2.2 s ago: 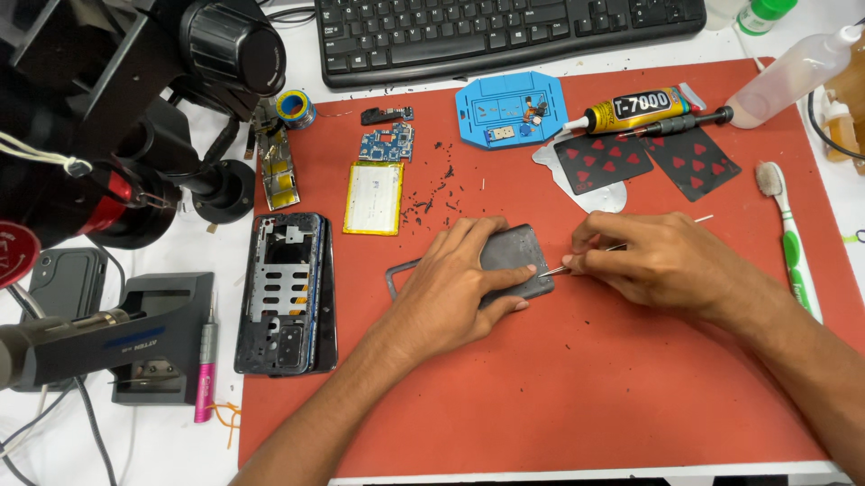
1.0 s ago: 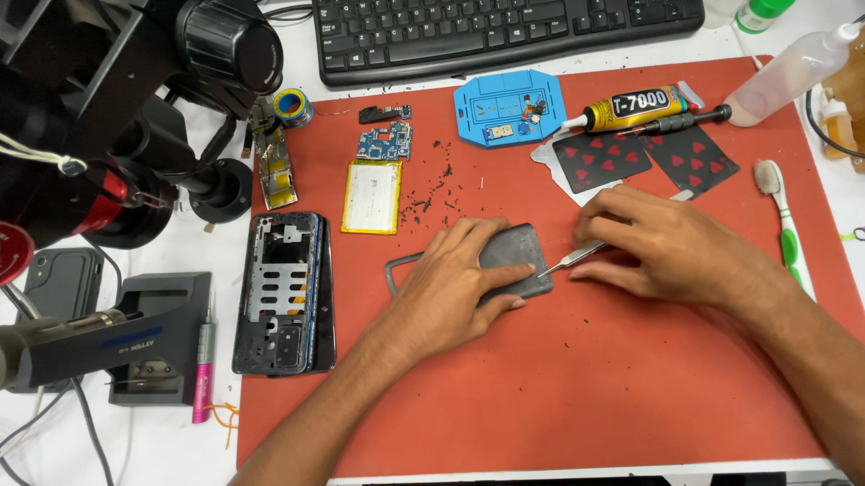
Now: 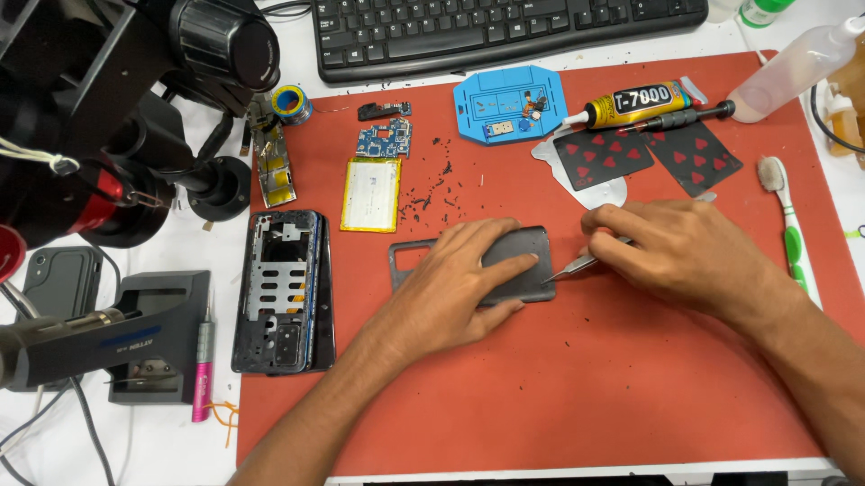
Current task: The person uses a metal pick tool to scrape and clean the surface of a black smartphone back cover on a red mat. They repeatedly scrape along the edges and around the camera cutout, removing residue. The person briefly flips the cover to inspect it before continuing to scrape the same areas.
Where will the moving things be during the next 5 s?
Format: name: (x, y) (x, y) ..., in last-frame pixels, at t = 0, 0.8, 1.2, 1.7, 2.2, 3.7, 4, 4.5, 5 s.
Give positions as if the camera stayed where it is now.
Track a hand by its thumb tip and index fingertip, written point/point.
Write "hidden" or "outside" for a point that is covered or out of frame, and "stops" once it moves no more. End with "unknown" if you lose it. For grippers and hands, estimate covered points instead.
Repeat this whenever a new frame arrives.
black smartphone back cover: (497, 257) (500, 263) (499, 278) (499, 276) (499, 280) (474, 243) (496, 240) (473, 265) (496, 257)
metal tweezers (pick tool): (595, 257) (594, 259) (591, 265) (584, 263) (587, 265) (609, 273) (598, 258) (599, 229) (600, 236)
left hand: (520, 305)/(531, 260) (519, 299)/(541, 258) (516, 301)/(535, 251) (520, 295)/(531, 244) (517, 294)/(524, 255) (516, 277)/(509, 296) (507, 251)/(490, 274) (445, 205)/(426, 228) (530, 301)/(534, 249)
right hand: (606, 230)/(611, 241) (609, 232)/(622, 248) (597, 245)/(615, 257) (588, 258)/(592, 259) (580, 273)/(562, 260) (550, 283)/(588, 285) (556, 268)/(583, 268) (577, 228)/(567, 220) (576, 233)/(574, 233)

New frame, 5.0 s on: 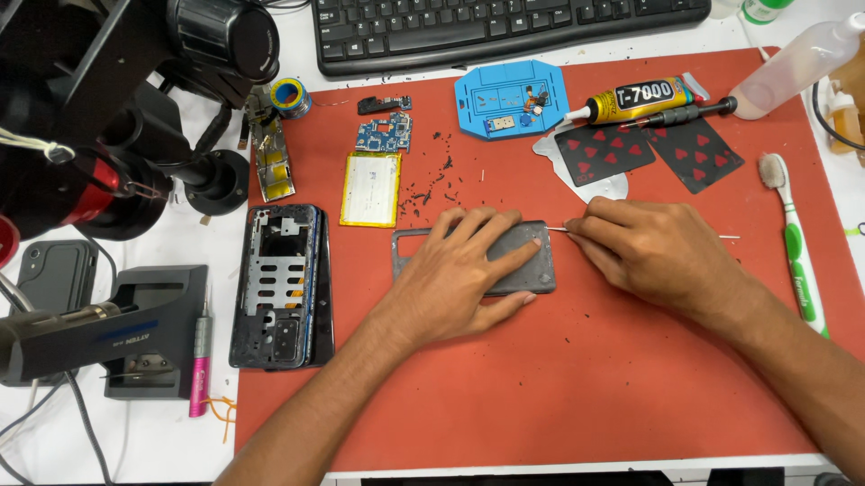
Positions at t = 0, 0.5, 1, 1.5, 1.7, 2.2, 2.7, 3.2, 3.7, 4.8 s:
black smartphone back cover: (497, 252) (498, 251) (497, 251) (498, 250) (497, 250) (497, 250) (496, 251) (518, 277) (489, 260) (497, 254)
metal tweezers (pick tool): (601, 232) (603, 235) (600, 235) (608, 237) (607, 236) (600, 228) (605, 223) (601, 260) (616, 261) (613, 264)
left hand: (532, 296)/(536, 245) (531, 298)/(537, 245) (533, 295)/(537, 245) (534, 295)/(537, 244) (533, 295)/(537, 244) (533, 295)/(537, 246) (534, 298)/(536, 247) (511, 243)/(521, 253) (520, 257)/(472, 242) (538, 304)/(541, 254)
right hand: (578, 230)/(576, 229) (576, 231)/(576, 230) (575, 228)/(578, 230) (579, 230)/(575, 228) (578, 233)/(569, 225) (579, 227)/(573, 227) (569, 221)/(567, 217) (560, 262)/(540, 249) (584, 273)/(589, 275) (586, 273)/(596, 279)

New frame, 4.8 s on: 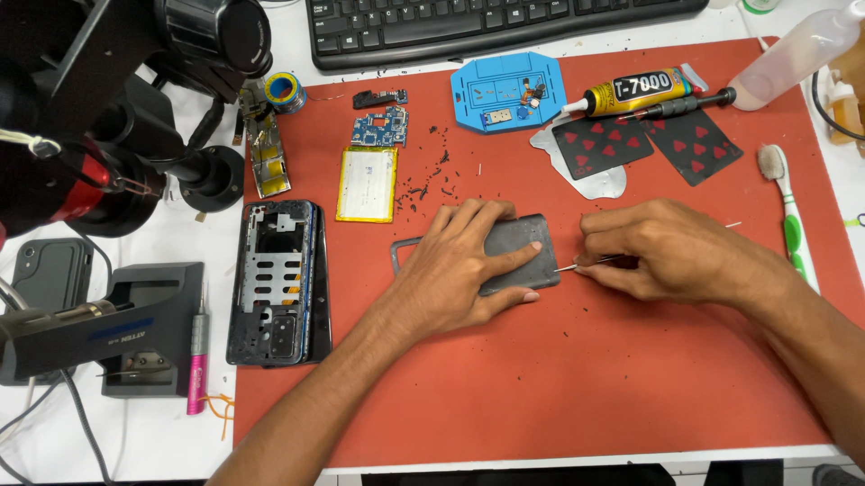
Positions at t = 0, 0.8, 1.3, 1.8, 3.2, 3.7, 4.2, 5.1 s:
black smartphone back cover: (496, 248) (494, 249) (497, 248) (499, 247) (496, 248) (506, 279) (510, 274) (516, 250)
metal tweezers (pick tool): (612, 258) (612, 258) (611, 260) (608, 258) (603, 270) (607, 258) (612, 254) (592, 250)
left hand: (537, 299)/(540, 248) (536, 298)/(539, 248) (539, 295)/(540, 249) (539, 296)/(542, 248) (539, 295)/(543, 249) (548, 290)/(520, 244) (550, 280)/(508, 227) (552, 281)/(534, 244)
right hand: (585, 267)/(595, 273) (586, 268)/(595, 275) (583, 268)/(594, 277) (573, 268)/(578, 274) (577, 272)/(593, 283) (575, 271)/(585, 271) (581, 262)/(570, 252) (580, 253)/(568, 243)

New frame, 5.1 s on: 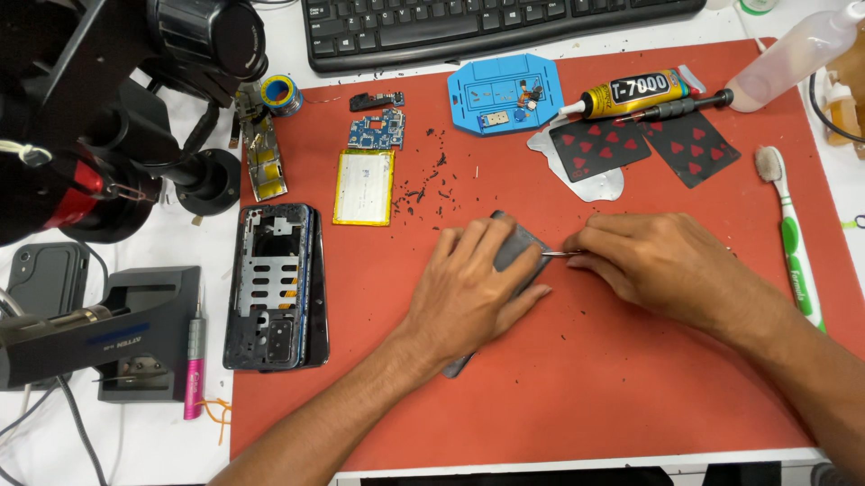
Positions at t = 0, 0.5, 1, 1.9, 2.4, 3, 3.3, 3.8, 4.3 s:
black smartphone back cover: (512, 252) (518, 257) (497, 231) (527, 267) (527, 269) (528, 268) (512, 251) (516, 257) (505, 232)
left hand: (548, 283)/(529, 247) (549, 279)/(533, 257) (556, 288)/(528, 273) (544, 283)/(522, 261) (546, 283)/(521, 263) (544, 283)/(522, 261) (543, 283)/(520, 263) (543, 280)/(537, 256) (548, 280)/(534, 253)
right hand: (576, 255)/(564, 245) (600, 255)/(570, 247) (585, 272)/(604, 267) (587, 251)/(592, 245) (581, 258)/(570, 249) (587, 248)/(581, 246) (577, 258)/(570, 254) (586, 256)/(590, 250) (577, 275)/(568, 238)

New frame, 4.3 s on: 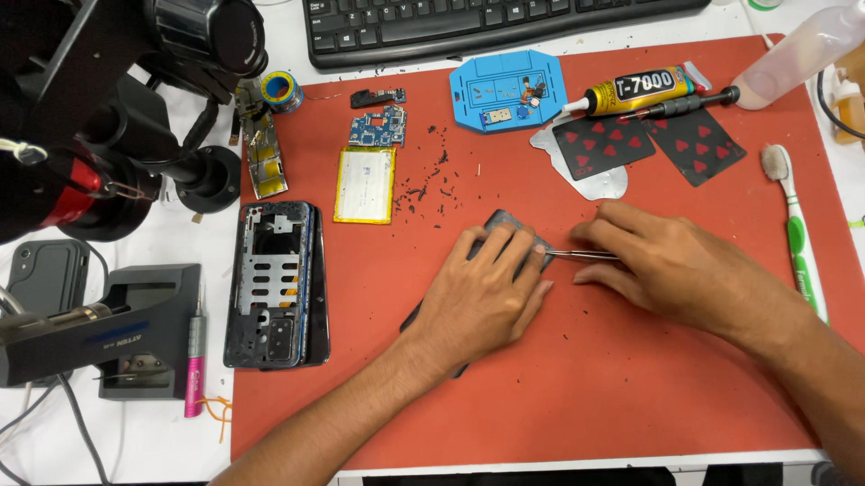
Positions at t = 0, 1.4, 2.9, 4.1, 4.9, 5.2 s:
black smartphone back cover: (507, 229) (523, 273) stops
metal tweezers (pick tool): (604, 257) (585, 245) (598, 249) stops
right hand: (579, 274)/(571, 236) (587, 237)/(594, 243) (585, 246)/(605, 258) (586, 246)/(610, 257) (582, 246)/(601, 256) (583, 246)/(599, 257)

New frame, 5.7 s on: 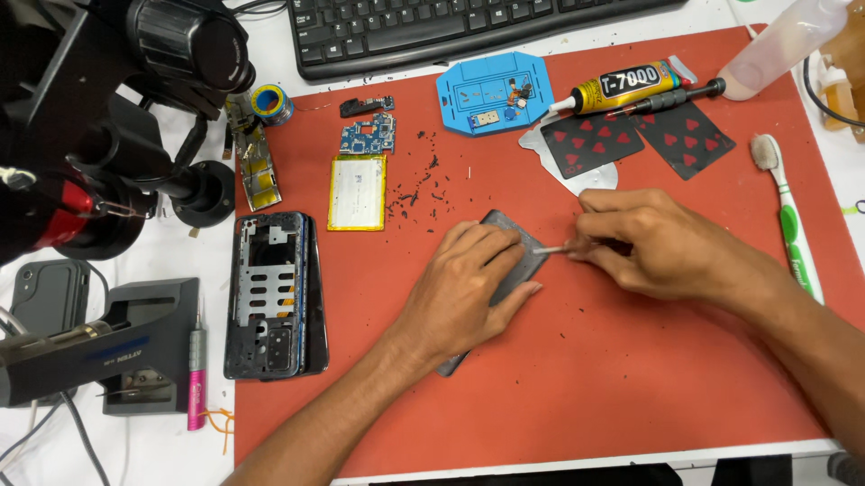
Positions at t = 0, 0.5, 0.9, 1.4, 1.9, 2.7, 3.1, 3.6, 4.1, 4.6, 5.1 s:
black smartphone back cover: (511, 278) (497, 283) (490, 282) (505, 274) (483, 281) (471, 271) (474, 277) (485, 281) stops
metal tweezers (pick tool): (595, 247) (594, 250) (600, 244) (600, 239) (580, 236) (558, 232) (584, 242) (570, 247) (574, 253) (593, 264) (592, 258)
left hand: (540, 278)/(523, 250) (529, 291)/(520, 262) (522, 301)/(522, 262) (504, 242)/(498, 222) (488, 225)/(485, 208) (475, 279)/(448, 254) (485, 307)/(452, 251) (484, 300)/(509, 251) stops
right hand: (575, 242)/(597, 252) (568, 250)/(582, 256) (575, 257)/(570, 253) (570, 253)/(554, 232) (548, 247)/(547, 234) (549, 233)/(543, 224) (570, 239)/(570, 246) (565, 244)/(573, 254) (566, 250)/(576, 261) (570, 257)/(583, 268) (572, 253)/(582, 264)

